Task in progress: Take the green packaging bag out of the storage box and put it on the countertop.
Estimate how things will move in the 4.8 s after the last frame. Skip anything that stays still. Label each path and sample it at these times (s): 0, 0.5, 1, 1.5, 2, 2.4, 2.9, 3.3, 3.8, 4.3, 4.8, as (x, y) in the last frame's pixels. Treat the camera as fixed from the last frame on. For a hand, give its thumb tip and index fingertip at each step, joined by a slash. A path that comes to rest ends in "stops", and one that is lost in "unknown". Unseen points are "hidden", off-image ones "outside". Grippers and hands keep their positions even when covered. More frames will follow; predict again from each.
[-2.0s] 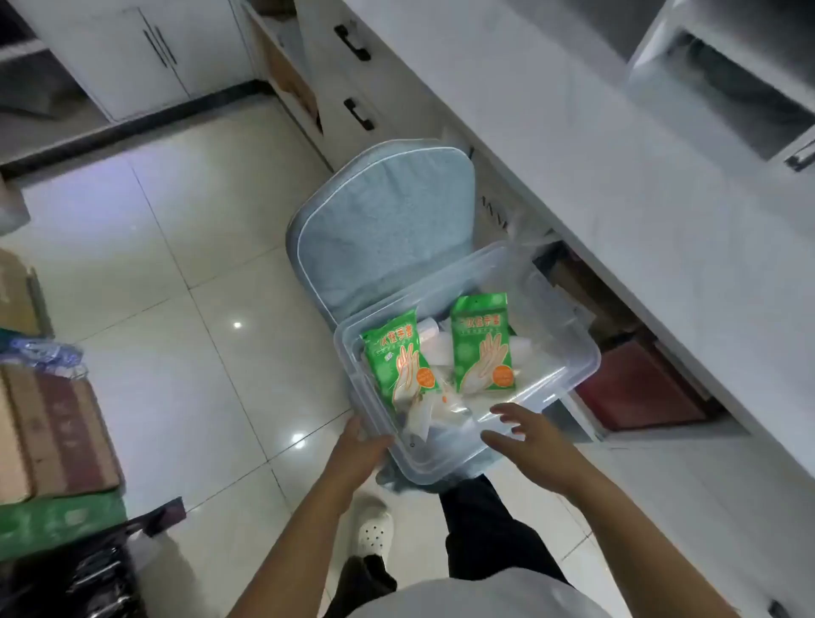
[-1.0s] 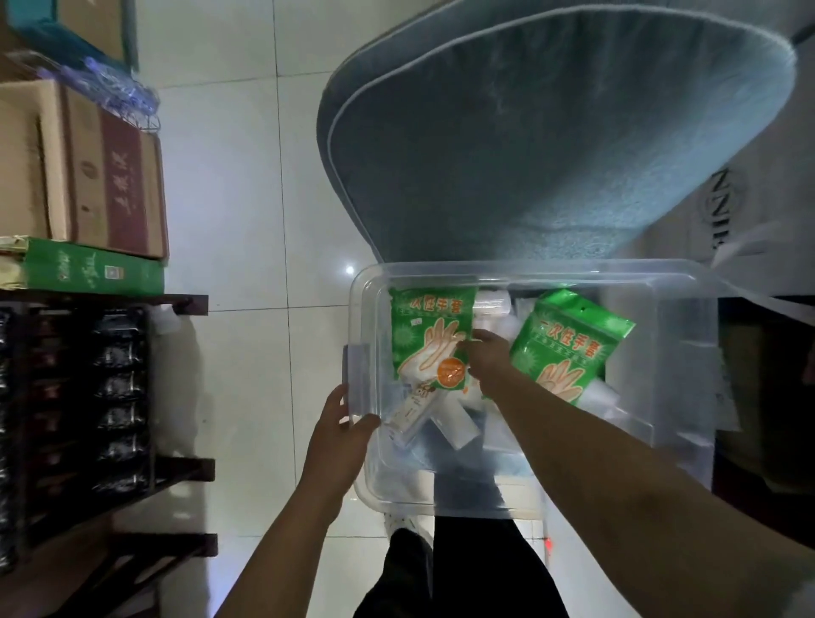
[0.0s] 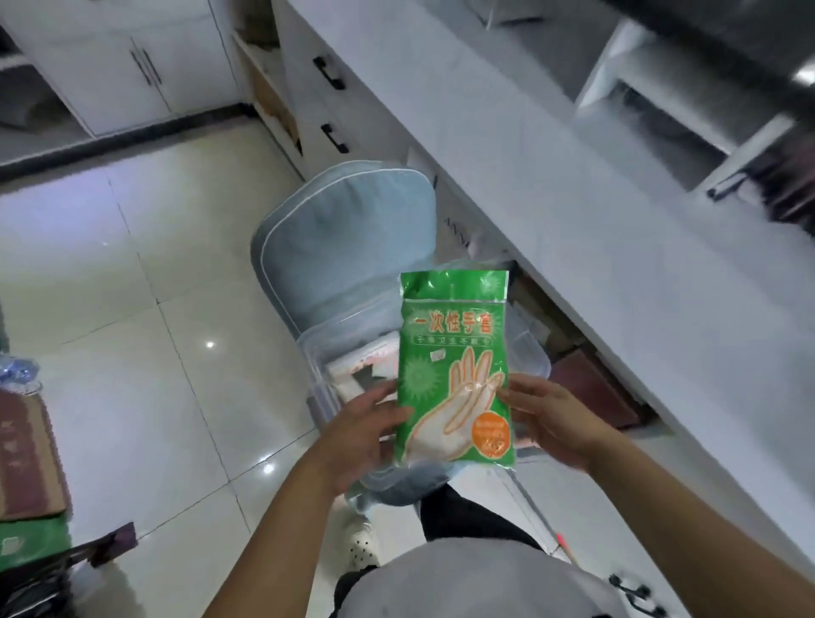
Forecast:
green glove packet with price sticker: (455, 368) (609, 344) (691, 296) stops
green glove packet: (446, 345) (446, 345) (446, 345) (446, 345) (446, 345) (447, 351) (443, 362) (438, 328) (538, 223) (698, 283) (675, 302)
left hand: (412, 415)/(416, 389) (572, 378)/(566, 346) (670, 332)/(660, 296) (664, 341)/(664, 297) (461, 330)/(444, 323) (442, 367)/(433, 370) (434, 363)/(428, 364) (440, 334)/(434, 320) (564, 214)/(545, 188) (707, 255)/(706, 235) (674, 283)/(673, 267)
right hand: (498, 395)/(480, 392) (647, 394)/(658, 342) (702, 341)/(717, 312) (701, 345)/(716, 312) (585, 323)/(578, 288) (546, 286)/(549, 259) (546, 282)/(549, 256) (548, 281)/(548, 258) (633, 239)/(633, 214) (767, 291)/(769, 271) (738, 313)/(736, 295)

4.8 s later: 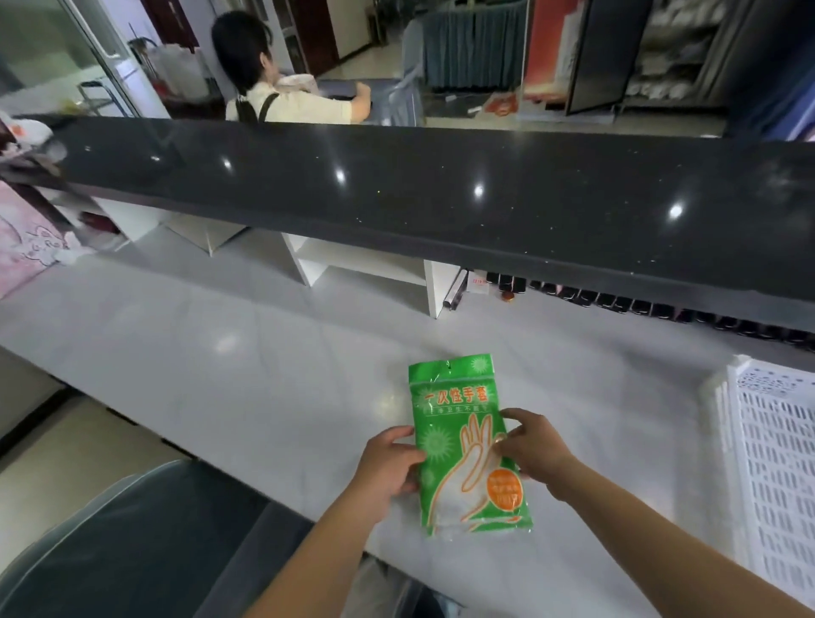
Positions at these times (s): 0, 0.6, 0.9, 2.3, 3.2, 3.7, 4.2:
green glove packet: (465, 442) (466, 443) (462, 428) (648, 583) outside outside outside
left hand: (425, 462)/(423, 435) (444, 452)/(427, 405) (449, 457)/(437, 417) (580, 565)/(586, 519) outside outside outside
right hand: (499, 450)/(496, 419) (468, 453)/(474, 400) (460, 455)/(458, 414) (697, 617)/(667, 591) outside outside outside

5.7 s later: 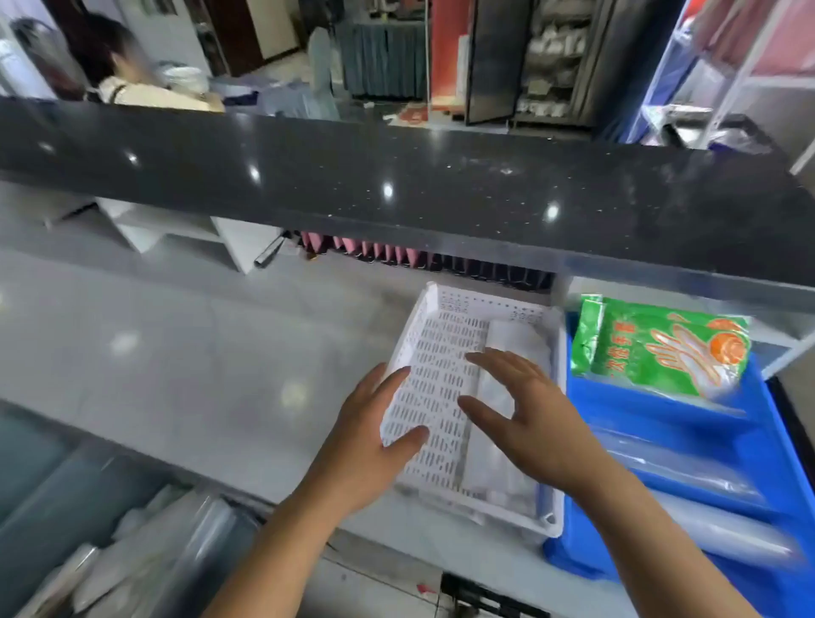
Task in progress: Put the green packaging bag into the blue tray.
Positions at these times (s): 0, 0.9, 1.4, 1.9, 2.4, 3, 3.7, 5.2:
plastic wrap roll with green dot: hidden outside outside outside outside outside outside (468, 414)
plastic wrap roll: hidden (39, 603) (39, 603) (39, 603) (39, 603) (35, 602) outside (696, 510)
left hand: (424, 423)/(407, 360) outside outside outside outside outside outside (505, 452)/(486, 405)
right hand: (462, 399)/(466, 355) outside (41, 581)/(62, 564) (124, 583)/(144, 584) (82, 578)/(100, 575) outside/(0, 616) outside (725, 557)/(707, 483)

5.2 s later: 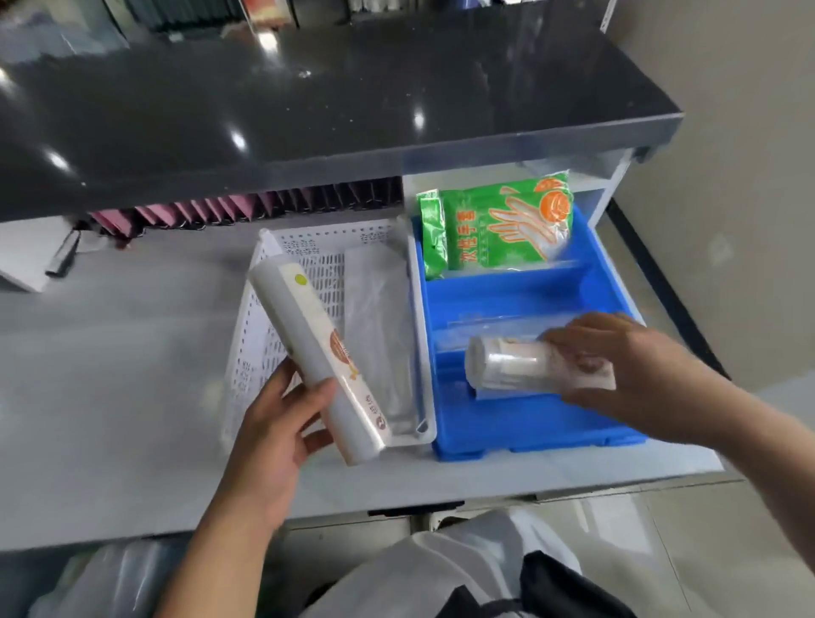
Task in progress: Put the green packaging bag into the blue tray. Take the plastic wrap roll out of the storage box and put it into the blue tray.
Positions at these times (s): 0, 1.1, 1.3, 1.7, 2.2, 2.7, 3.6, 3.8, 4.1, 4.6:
plastic wrap roll with green dot: (320, 359) (449, 320) (490, 328) (567, 360) (599, 376) (587, 375) hidden hidden hidden hidden
plastic wrap roll: (540, 364) (550, 415) (542, 415) (580, 411) (580, 411) (580, 411) hidden hidden hidden hidden
left hand: (335, 390)/(324, 345) (461, 358)/(455, 298) (495, 366)/(482, 299) (543, 399)/(557, 330) (554, 393)/(581, 352) (563, 404)/(574, 337) outside outside outside outside
right hand: (562, 397)/(538, 338) (539, 407)/(544, 407) (550, 406)/(547, 398) (629, 388)/(622, 375) (634, 387)/(633, 360) (604, 397)/(617, 368) outside outside outside outside

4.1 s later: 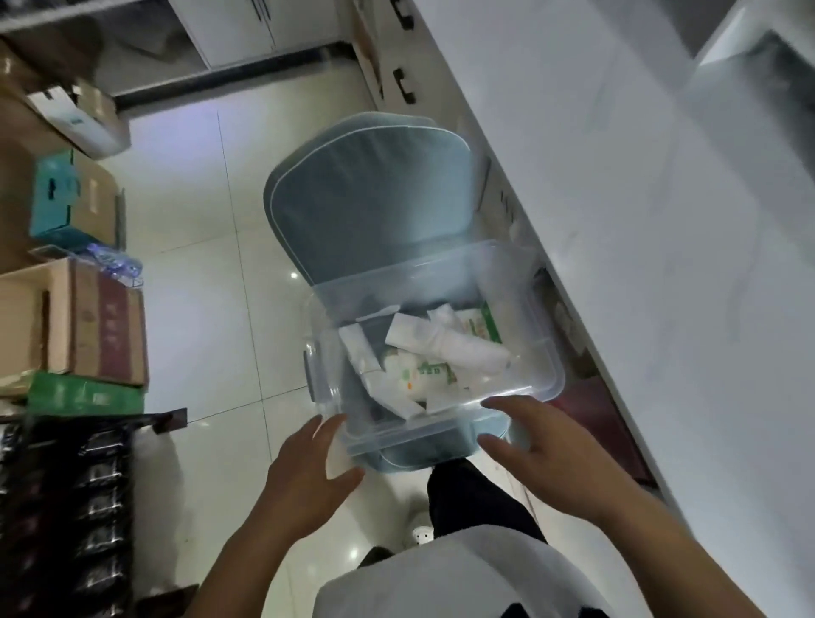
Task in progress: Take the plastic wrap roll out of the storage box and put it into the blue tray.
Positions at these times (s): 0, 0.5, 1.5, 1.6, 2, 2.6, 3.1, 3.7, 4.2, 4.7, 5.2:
thick bundle of white plastic bags: (447, 344) (433, 331) (435, 351) (434, 346) (387, 336) (261, 389) (249, 432) (274, 423) (267, 400) (333, 446) (590, 535)
thin bundle of white plastic bags: (374, 373) (374, 373) (374, 373) (374, 373) (374, 373) (374, 373) (370, 372) (372, 356) (380, 354) (494, 506) outside
left hand: (362, 463)/(342, 407) (362, 397)/(323, 383) (344, 399)/(314, 387) (340, 400)/(310, 385) (320, 372)/(318, 353) (233, 398)/(238, 369) (235, 421)/(229, 414) (264, 413)/(254, 396) (253, 397)/(246, 377) (299, 454)/(319, 422) (597, 546)/(610, 502)
right hand: (480, 435)/(478, 397) (445, 339)/(454, 333) (452, 341)/(451, 339) (451, 340)/(449, 338) (389, 359)/(383, 347) (269, 401)/(267, 388) (363, 383)/(386, 364) (375, 371)/(377, 366) (385, 356)/(380, 347) (515, 514)/(514, 499) outside

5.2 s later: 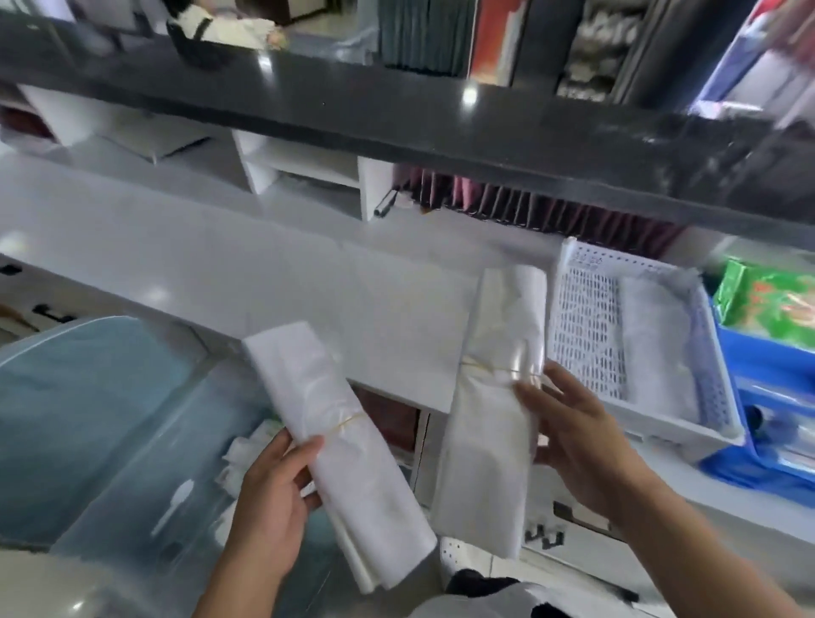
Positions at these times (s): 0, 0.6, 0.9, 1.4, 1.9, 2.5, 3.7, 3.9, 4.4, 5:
thick bundle of white plastic bags: (340, 449) (495, 346) (497, 336) (502, 318) (502, 318) (502, 318) (570, 260) (624, 290) (584, 322) (575, 337)
thin bundle of white plastic bags: (493, 408) (624, 307) (587, 324) (585, 325) (581, 326) (577, 334) (612, 296) hidden hidden hidden
left hand: (322, 444)/(325, 420) (491, 326)/(496, 318) (494, 302)/(486, 285) (549, 318)/(556, 297) (553, 315)/(560, 296) (505, 302)/(511, 276) (551, 259)/(556, 233) (604, 285)/(610, 259) (553, 328)/(555, 306) (550, 328)/(561, 305)
right hand: (517, 387)/(507, 369) (622, 311)/(626, 279) (597, 343)/(597, 318) (580, 346)/(607, 298) (570, 315)/(582, 295) (563, 297)/(572, 277) (613, 272)/(612, 252) (640, 292)/(638, 267) (587, 318)/(604, 297) (569, 292)/(584, 266)

